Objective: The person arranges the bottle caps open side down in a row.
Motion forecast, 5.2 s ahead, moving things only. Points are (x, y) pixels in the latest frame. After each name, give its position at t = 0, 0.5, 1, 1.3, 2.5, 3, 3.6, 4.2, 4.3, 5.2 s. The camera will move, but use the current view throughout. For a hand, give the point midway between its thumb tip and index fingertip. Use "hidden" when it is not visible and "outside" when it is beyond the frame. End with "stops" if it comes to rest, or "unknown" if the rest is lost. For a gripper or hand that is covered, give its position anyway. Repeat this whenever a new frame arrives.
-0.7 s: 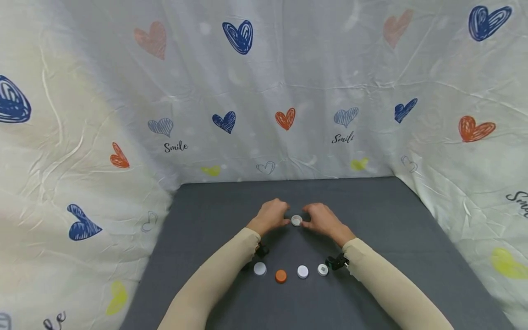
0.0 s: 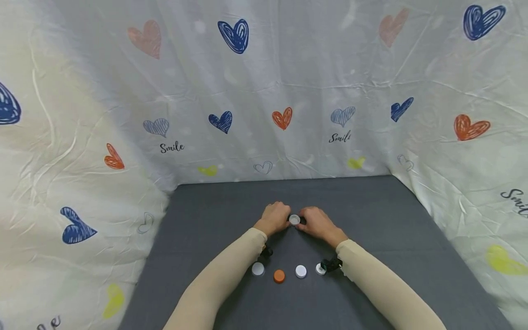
large plain white bottle cap: (295, 219) (294, 218) (290, 211) (288, 211) (279, 237) (280, 233) (278, 230) (277, 235) stops
left hand: (286, 221) (287, 221) (285, 214) (283, 213) (273, 239) stops
right hand: (295, 223) (294, 219) (291, 213) (289, 212) (279, 238) (279, 235) (282, 230) (279, 237) stops

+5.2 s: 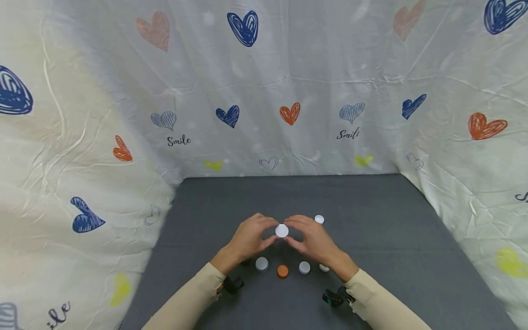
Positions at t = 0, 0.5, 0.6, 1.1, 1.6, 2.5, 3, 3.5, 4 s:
large plain white bottle cap: (282, 231) (277, 239) (277, 240) stops
left hand: (277, 232) (273, 240) (273, 243) (271, 247) (277, 227) (308, 213) (314, 218) stops
right hand: (282, 233) (277, 241) (276, 242) (276, 246) (288, 228) (322, 214) (323, 219) (322, 222) (320, 222)

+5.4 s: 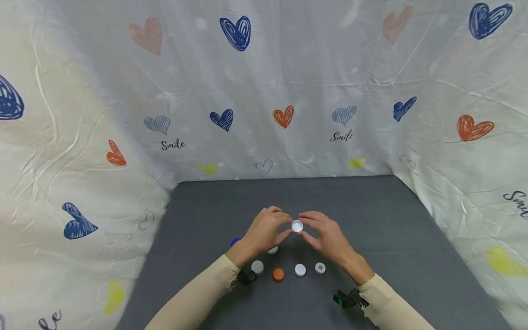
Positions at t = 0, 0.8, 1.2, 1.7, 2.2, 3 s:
small white bottle cap with green logo: (297, 225) (290, 234) (288, 235) (289, 236) (294, 234) (296, 241)
left hand: (292, 228) (284, 236) (284, 237) (286, 238) (288, 236) (290, 243)
right hand: (297, 228) (290, 236) (289, 237) (291, 236) (295, 237) (296, 243)

